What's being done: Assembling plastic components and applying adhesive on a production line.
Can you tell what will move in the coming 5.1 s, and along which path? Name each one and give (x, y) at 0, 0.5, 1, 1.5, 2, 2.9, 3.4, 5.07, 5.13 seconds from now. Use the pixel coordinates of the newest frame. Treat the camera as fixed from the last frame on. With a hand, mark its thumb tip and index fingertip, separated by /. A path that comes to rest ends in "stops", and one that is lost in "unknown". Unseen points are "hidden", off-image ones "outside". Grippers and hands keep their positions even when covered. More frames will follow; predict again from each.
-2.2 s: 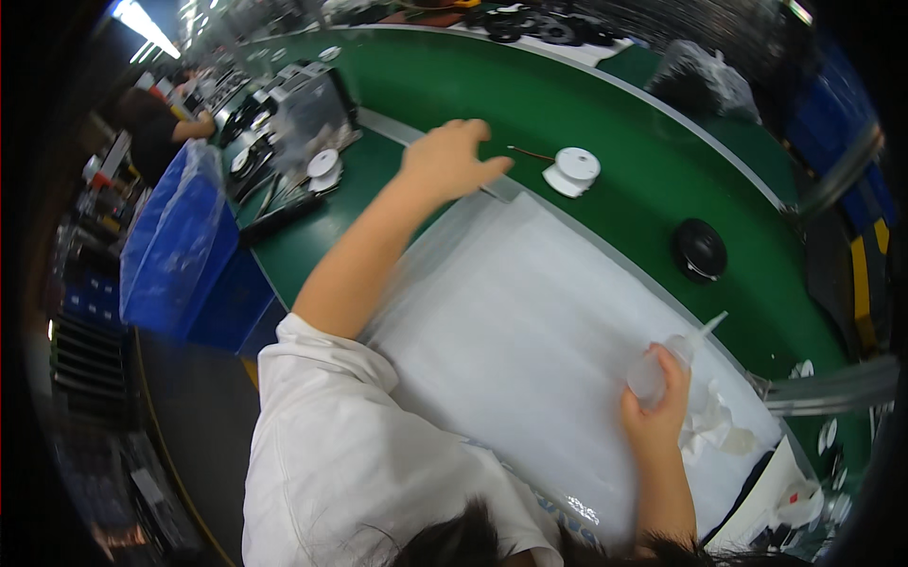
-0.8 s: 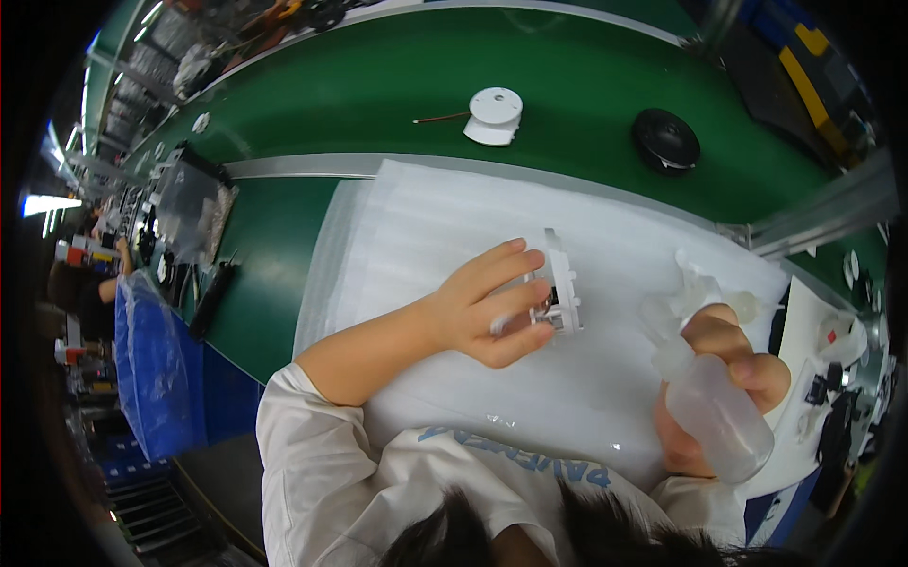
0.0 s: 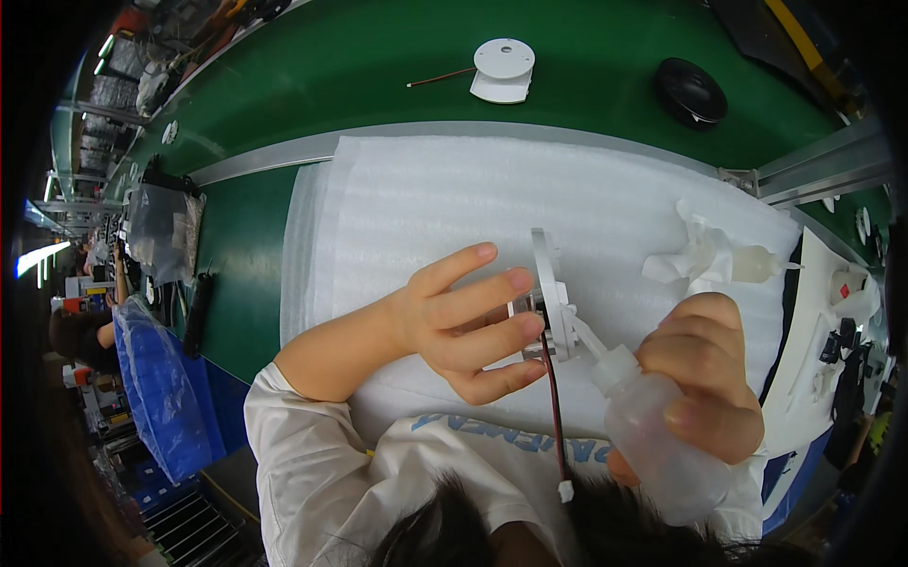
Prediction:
translucent squeeze bottle: (663, 439) (191, 253) (144, 213) (130, 197) (128, 191) (125, 181) (123, 182) (190, 126) (195, 120)
white wired plastic assembly: (546, 302) (249, 198) (185, 172) (164, 165) (151, 158) (151, 157) (150, 156) (288, 65) (288, 65)
left hand: (509, 300)/(538, 367) (251, 222)/(217, 225) (205, 194)/(170, 166) (174, 193)/(159, 151) (147, 176)/(166, 148) (149, 171)/(165, 150) (148, 170)/(164, 149) (180, 85)/(173, 85) (155, 90)/(159, 85)
right hand: (595, 446)/(678, 413) (217, 247)/(182, 227) (155, 220)/(143, 199) (141, 206)/(126, 186) (141, 189)/(125, 182) (128, 199)/(125, 170) (132, 191)/(125, 171) (187, 117)/(191, 132) (191, 115)/(194, 128)

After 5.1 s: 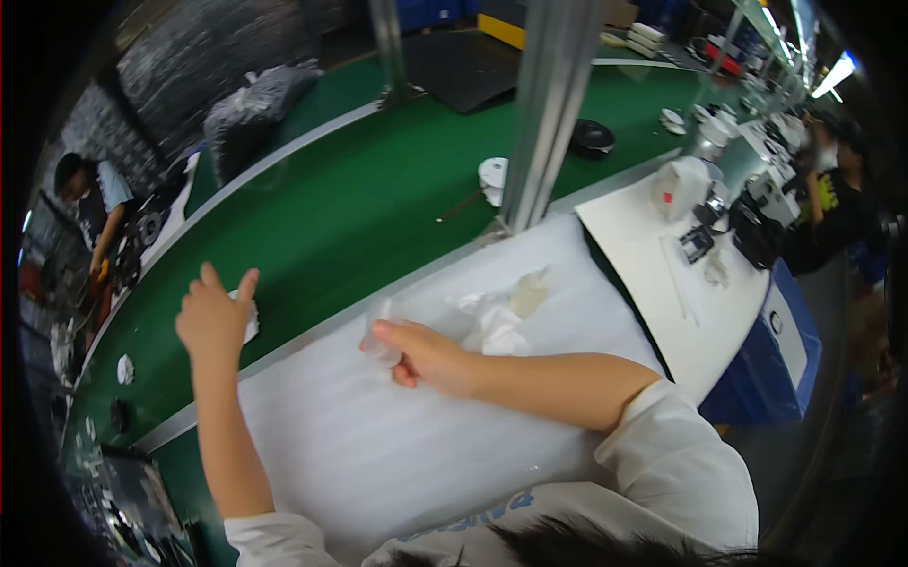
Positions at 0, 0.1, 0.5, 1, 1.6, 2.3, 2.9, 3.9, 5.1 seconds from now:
translucent squeeze bottle: (380, 337) (386, 324) (359, 320) (170, 362) (96, 391) (77, 399) (75, 399) (70, 402) (68, 406)
white wired plastic assembly: (125, 370) (125, 370) (125, 370) (125, 370) (125, 370) (125, 370) (125, 370) (125, 370) (56, 380)
left hand: (253, 275)/(213, 281) (261, 263)/(226, 264) unknown
right hand: (381, 320)/(370, 352) (387, 314)/(370, 344) (354, 311)/(338, 342) (163, 355)/(170, 377) (93, 386)/(100, 402) (74, 394)/(81, 408) (72, 397)/(77, 407) (67, 398)/(72, 411) (64, 402)/(70, 408)

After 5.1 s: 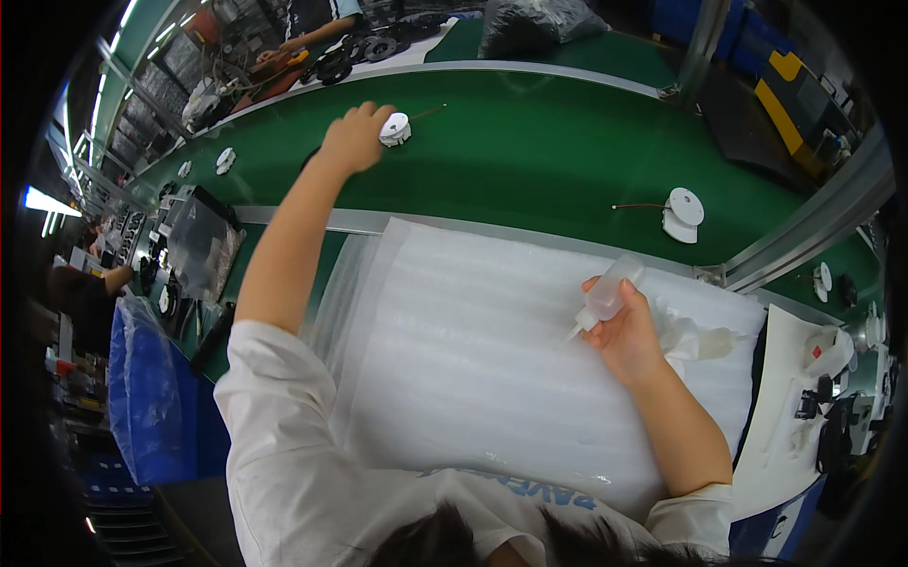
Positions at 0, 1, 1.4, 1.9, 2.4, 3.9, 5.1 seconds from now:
translucent squeeze bottle: (611, 289) (279, 232) (190, 192) (179, 183) (174, 179) stops
white wired plastic assembly: (394, 129) (300, 190) (249, 203) (227, 195) (210, 187) (201, 175) (191, 173)
left hand: (379, 146)/(394, 114) (297, 210)/(279, 173) (233, 219)/(225, 207) (215, 210)/(207, 195) (204, 202)/(200, 174) (200, 189)/(198, 172) (187, 190)/(198, 166)
right hand: (633, 281)/(592, 291) (266, 260)/(285, 202) (187, 213)/(192, 180) (172, 205)/(182, 174) (168, 198)/(178, 169) (169, 191)/(173, 172) (170, 186)/(170, 175)

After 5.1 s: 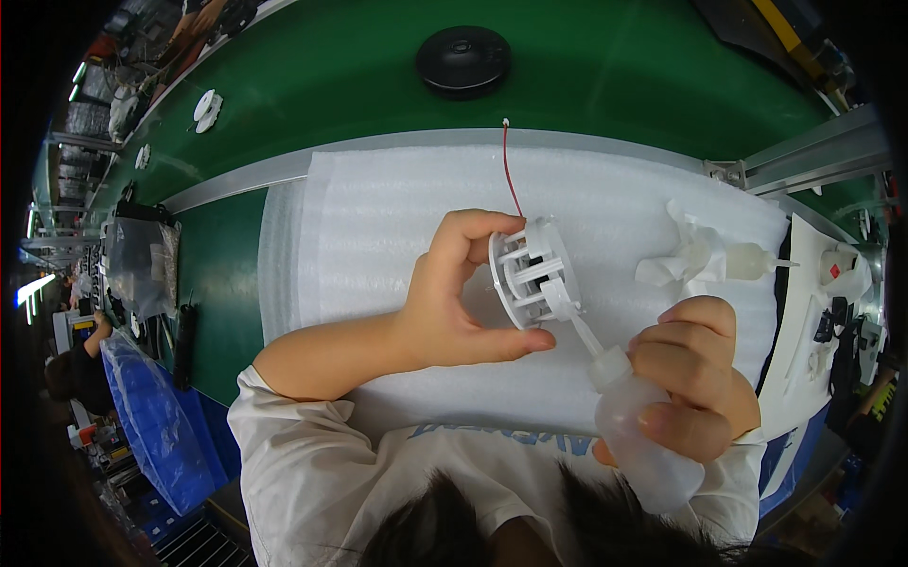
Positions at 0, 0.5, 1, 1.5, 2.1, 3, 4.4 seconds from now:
translucent squeeze bottle: (645, 437) (602, 419) (611, 380) (556, 204) (513, 198) (491, 190) (405, 354)
white wired plastic assembly: (533, 275) (510, 248) (494, 230) (362, 52) (580, 60) stops
white wired plastic assembly: (207, 111) (207, 111) (207, 111) (207, 111) (221, 95) (253, 47) (337, 224)
left hand: (543, 348)/(512, 222) (456, 277)/(475, 210) (414, 241)/(458, 200) (368, 65)/(321, 43) (265, 74)/(247, 70) (246, 54)/(254, 53) (340, 246)/(325, 259)
right hand: (593, 431)/(650, 413) (562, 385)/(599, 391) (558, 410)/(594, 332) (595, 172)/(522, 207) (553, 167)/(488, 207) (538, 157)/(459, 199) (378, 355)/(361, 301)

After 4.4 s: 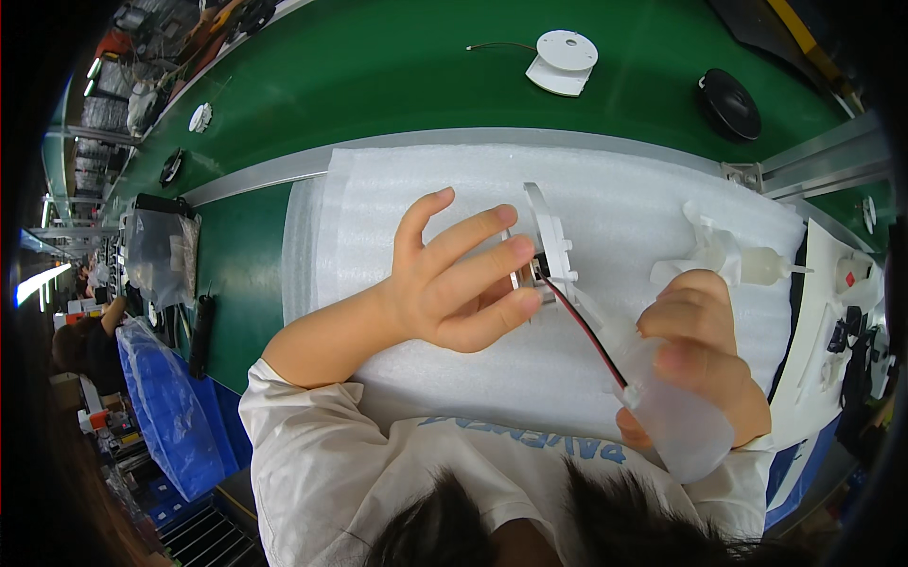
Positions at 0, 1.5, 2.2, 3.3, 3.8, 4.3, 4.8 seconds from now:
translucent squeeze bottle: (674, 408) (611, 396) (589, 296) (376, 165) (305, 165) (254, 158) (217, 162)
white wired plastic assembly: (542, 252) (479, 226) (398, 188) (335, 73) stops
white wired plastic assembly: (200, 118) (200, 118) (200, 118) (222, 102) (234, 89) (217, 104) (197, 123)
left hand: (514, 273)/(542, 299) (480, 271)/(480, 214) (407, 233)/(423, 176) (216, 115)/(207, 102) (222, 101)/(219, 81) (220, 95)/(209, 99) (195, 130)/(198, 122)
right hand: (604, 406)/(641, 360) (575, 365)/(593, 354) (557, 349)/(550, 270) (401, 132)/(362, 162) (320, 137)/(297, 161) (255, 143)/(247, 168) (216, 151)/(211, 167)

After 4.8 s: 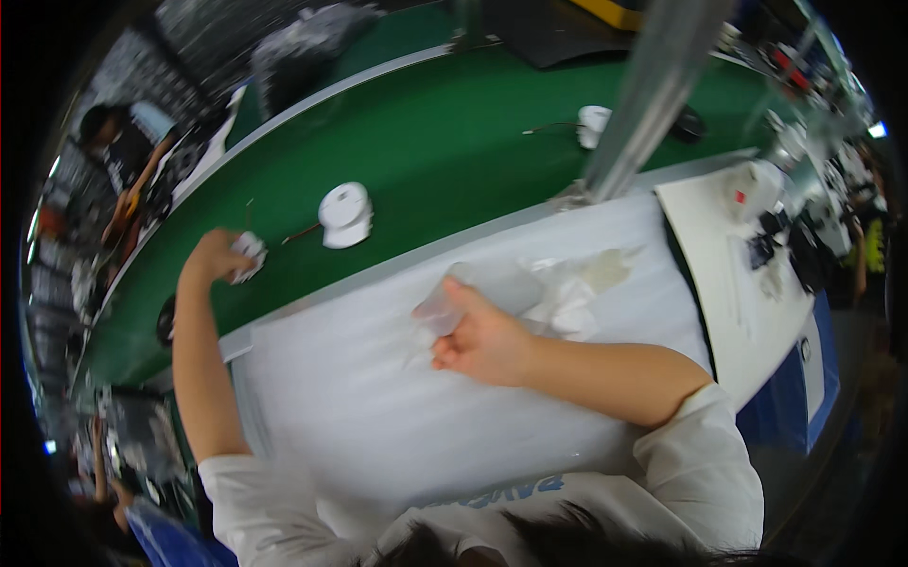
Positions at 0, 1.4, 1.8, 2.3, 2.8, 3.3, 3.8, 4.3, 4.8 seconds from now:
translucent squeeze bottle: (445, 305) (108, 404) (103, 403) (90, 397) (86, 394) (84, 394) (78, 388) stops
white wired plastic assembly: (245, 255) (109, 377) (92, 376) (92, 377) (89, 378) (81, 375) stops
left hand: (248, 267)/(241, 254) (135, 395)/(127, 379) (122, 390)/(103, 375) (113, 389)/(107, 373) (107, 390)/(105, 379) (101, 383)/(90, 378) (93, 383)/(92, 373) stops
right hand: (442, 283)/(415, 320) (115, 414)/(106, 396) (110, 405)/(101, 396) (95, 411)/(89, 389) (90, 402)/(85, 387) (88, 397)/(83, 389) (81, 400)/(77, 382) (77, 394)/(74, 379) (78, 390)/(76, 380)

